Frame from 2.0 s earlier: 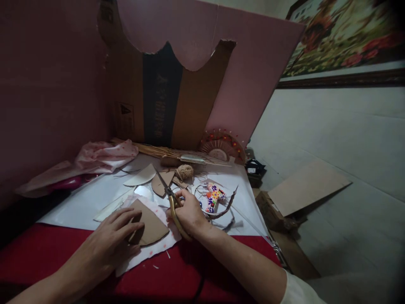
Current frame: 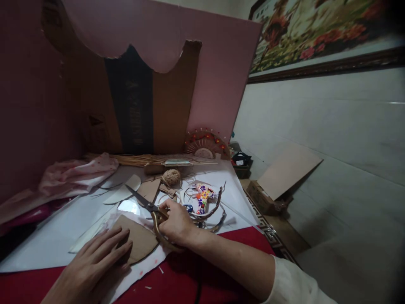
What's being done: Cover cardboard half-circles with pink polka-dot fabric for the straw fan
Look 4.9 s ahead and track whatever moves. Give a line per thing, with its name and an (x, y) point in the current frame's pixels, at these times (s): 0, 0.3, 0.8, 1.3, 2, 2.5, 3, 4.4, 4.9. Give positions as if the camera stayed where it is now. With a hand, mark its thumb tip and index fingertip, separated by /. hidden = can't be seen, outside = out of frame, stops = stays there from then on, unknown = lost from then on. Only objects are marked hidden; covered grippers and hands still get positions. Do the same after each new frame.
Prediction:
gold-handled scissors: (154, 211) (156, 211) (156, 211) (156, 212) (155, 212) (155, 212) (155, 213) (180, 228) (181, 255)
pink polka-dot fabric piece: (137, 263) (137, 263) (137, 263) (137, 263) (137, 263) (137, 263) (137, 263) (137, 263) (128, 270)
left hand: (126, 265)/(132, 243) (125, 268)/(132, 242) (126, 268)/(132, 243) (130, 260)/(138, 238) (134, 266)/(147, 231) (131, 264)/(145, 231) (120, 268)/(134, 242) outside/(110, 283) outside/(129, 294)
right hand: (158, 229)/(158, 216) (158, 229)/(160, 215) (157, 230)/(160, 215) (157, 231)/(160, 215) (159, 231)/(161, 215) (161, 231)/(161, 216) (161, 231)/(160, 216) (167, 239)/(176, 241) unknown

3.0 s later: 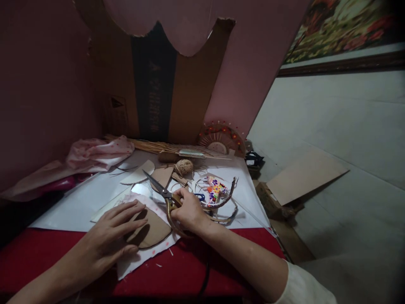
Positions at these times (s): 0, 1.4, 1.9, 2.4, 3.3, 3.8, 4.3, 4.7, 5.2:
gold-handled scissors: (168, 198) (196, 215) (195, 241) (195, 272) (195, 266) (198, 263) (178, 204) (187, 199) (184, 179)
pink polka-dot fabric piece: (148, 247) (148, 247) (142, 246) (138, 247) (138, 247) (137, 244) (143, 248) stops
left hand: (133, 242)/(148, 221) (117, 270)/(125, 253) (132, 276)/(141, 266) (124, 276)/(134, 260) (129, 271)/(133, 261) (125, 270)/(129, 253) (140, 206)/(144, 198) (141, 213)/(151, 201) (142, 213)/(151, 202)
right hand: (172, 215)/(172, 201) (183, 224)/(190, 227) unknown

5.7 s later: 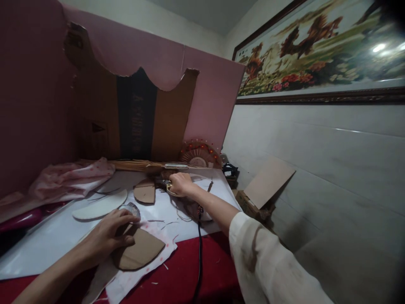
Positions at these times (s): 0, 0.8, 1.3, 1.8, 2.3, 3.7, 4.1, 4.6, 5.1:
gold-handled scissors: (168, 186) (187, 198) (162, 217) (149, 217) (144, 215) (161, 190) (175, 189) (179, 226) (179, 226)
brown cardboard half-circle: (138, 249) (140, 248) (139, 249) (137, 249) (134, 250) (145, 206) (146, 200) stops
pink polka-dot fabric piece: (135, 269) (137, 269) (135, 271) (132, 272) (131, 273) (143, 217) (146, 210) (147, 202) (145, 204)
bunch of thin headbands: (202, 194) (198, 186) (195, 195) stops
left hand: (132, 234)/(139, 222) (132, 231)/(140, 221) (132, 237)/(140, 224) (131, 237)/(140, 223) (127, 238)/(138, 222) (143, 197)/(154, 190) (140, 191)/(147, 183) (131, 217)/(133, 218) (134, 216)/(137, 220)
right hand: (170, 188)/(172, 185) (188, 202)/(187, 198) (166, 223)/(165, 216) (148, 229)/(151, 218) (144, 231)/(147, 215) (160, 201)/(160, 191) (160, 190)/(170, 193) (169, 214)/(175, 245) (172, 220)/(180, 244)

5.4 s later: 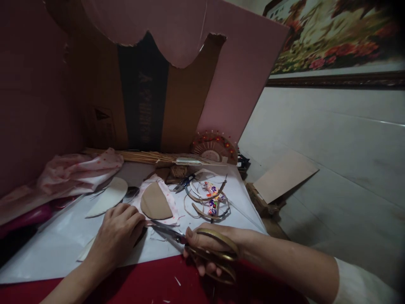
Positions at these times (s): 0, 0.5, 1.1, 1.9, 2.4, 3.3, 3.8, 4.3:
gold-handled scissors: (188, 241) (185, 240) (175, 236) (171, 231) (166, 234) (164, 230) (162, 228) (159, 232)
left hand: (144, 219)/(144, 224) (140, 220)/(142, 222) (138, 219)/(142, 220) (136, 220)/(143, 219) (135, 220)/(142, 221) (135, 219)/(141, 220) stops
right hand: (182, 229)/(190, 266) (180, 230)/(185, 261) (169, 225)/(175, 255) (165, 224)/(171, 248) (156, 233)/(170, 250) (155, 224)/(164, 246) (154, 218)/(160, 245) (146, 231)/(162, 250)

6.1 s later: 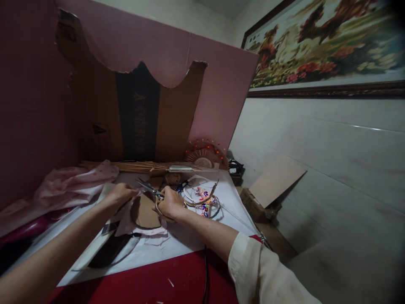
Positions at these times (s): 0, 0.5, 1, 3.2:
gold-handled scissors: (158, 197) (160, 197) (189, 171) (232, 175)
brown cardboard half-circle: (146, 212) (141, 209) (136, 226) (177, 193)
pink polka-dot fabric piece: (139, 221) (135, 219) (152, 210) (166, 191)
left hand: (142, 189)/(135, 196) (145, 183)/(142, 189) (127, 199)/(134, 185) (139, 205)/(156, 169)
right hand: (154, 208)/(161, 194) (148, 206)/(161, 194) (179, 169)/(178, 167) (203, 182)/(218, 168)

